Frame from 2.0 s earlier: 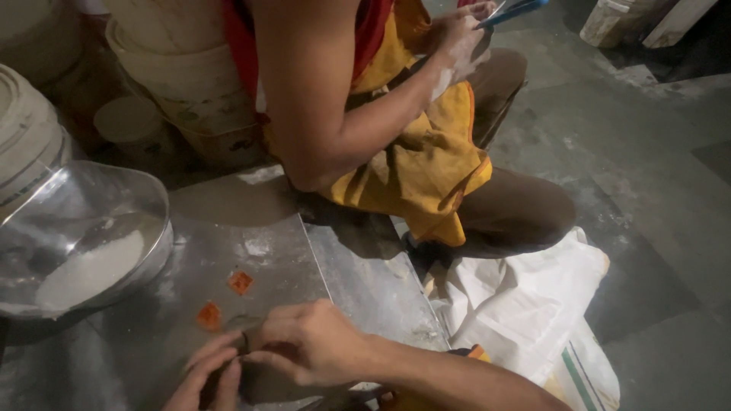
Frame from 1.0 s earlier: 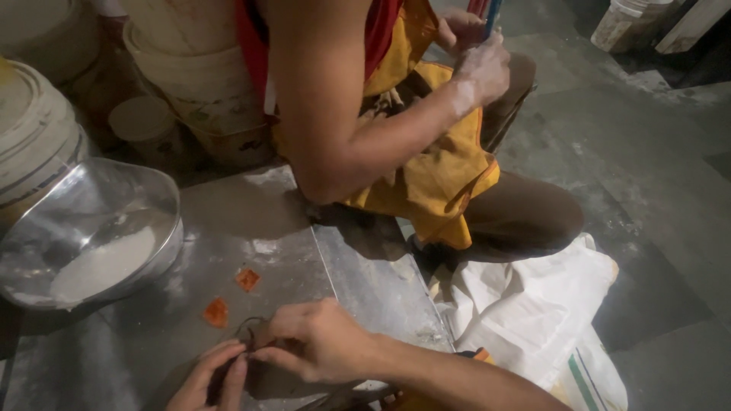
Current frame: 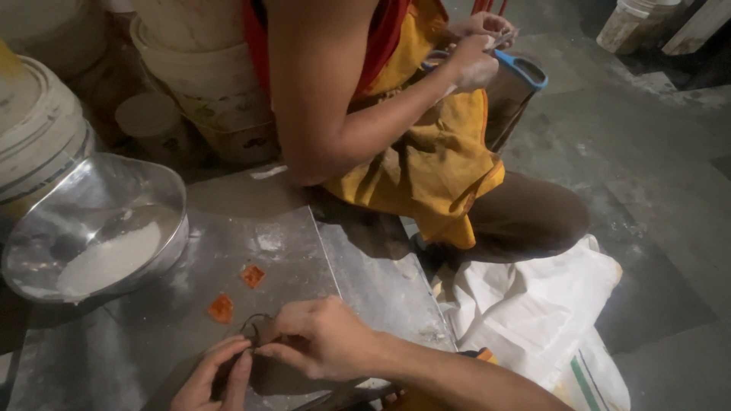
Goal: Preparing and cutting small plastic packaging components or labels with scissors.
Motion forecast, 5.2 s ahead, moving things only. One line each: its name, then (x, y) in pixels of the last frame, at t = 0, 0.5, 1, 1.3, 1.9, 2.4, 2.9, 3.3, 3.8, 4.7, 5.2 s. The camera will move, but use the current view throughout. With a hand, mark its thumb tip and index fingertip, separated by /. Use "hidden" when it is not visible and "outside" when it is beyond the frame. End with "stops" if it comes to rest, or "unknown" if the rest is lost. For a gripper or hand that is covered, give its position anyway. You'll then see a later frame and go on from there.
right hand: (267, 355)/(270, 346) (265, 355)/(265, 346) (266, 357)/(265, 346) (267, 357)/(269, 347) (266, 357)/(268, 346) (267, 356)/(270, 346) (267, 354)/(269, 346) (267, 353)/(269, 344) (269, 353)/(270, 343) (268, 404)/(265, 392) (271, 394)/(257, 382)

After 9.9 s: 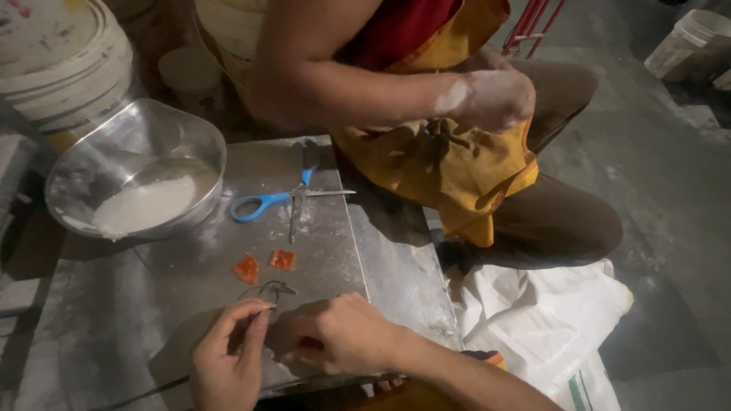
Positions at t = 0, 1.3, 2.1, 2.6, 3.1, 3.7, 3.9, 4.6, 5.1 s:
black cable with loose wire ends: (273, 299) (275, 299) (276, 300) (276, 300) (275, 299) (274, 300) (272, 297) (261, 310) (257, 310)
right hand: (295, 357)/(289, 343) (295, 356)/(291, 341) (293, 358)/(289, 344) (297, 357)/(291, 342) (296, 356)/(293, 341) (296, 356)/(289, 341) (295, 354)/(287, 340) (288, 350)/(292, 336) (289, 325)/(289, 302)

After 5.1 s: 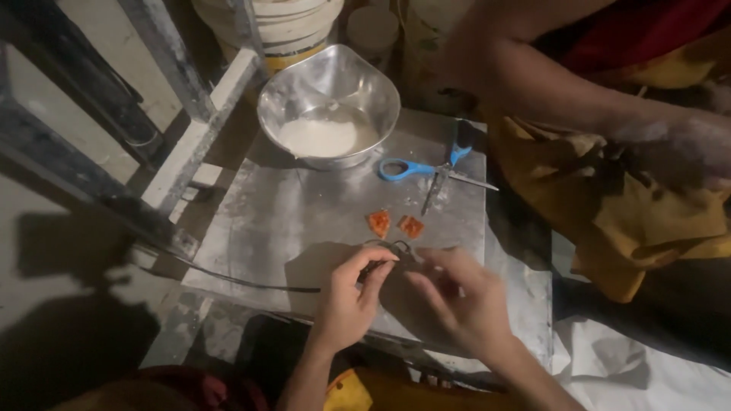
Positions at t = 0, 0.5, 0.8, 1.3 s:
right hand: (416, 279)/(423, 258) (424, 272)/(435, 243) (434, 266)/(440, 247) (459, 261)/(459, 258)

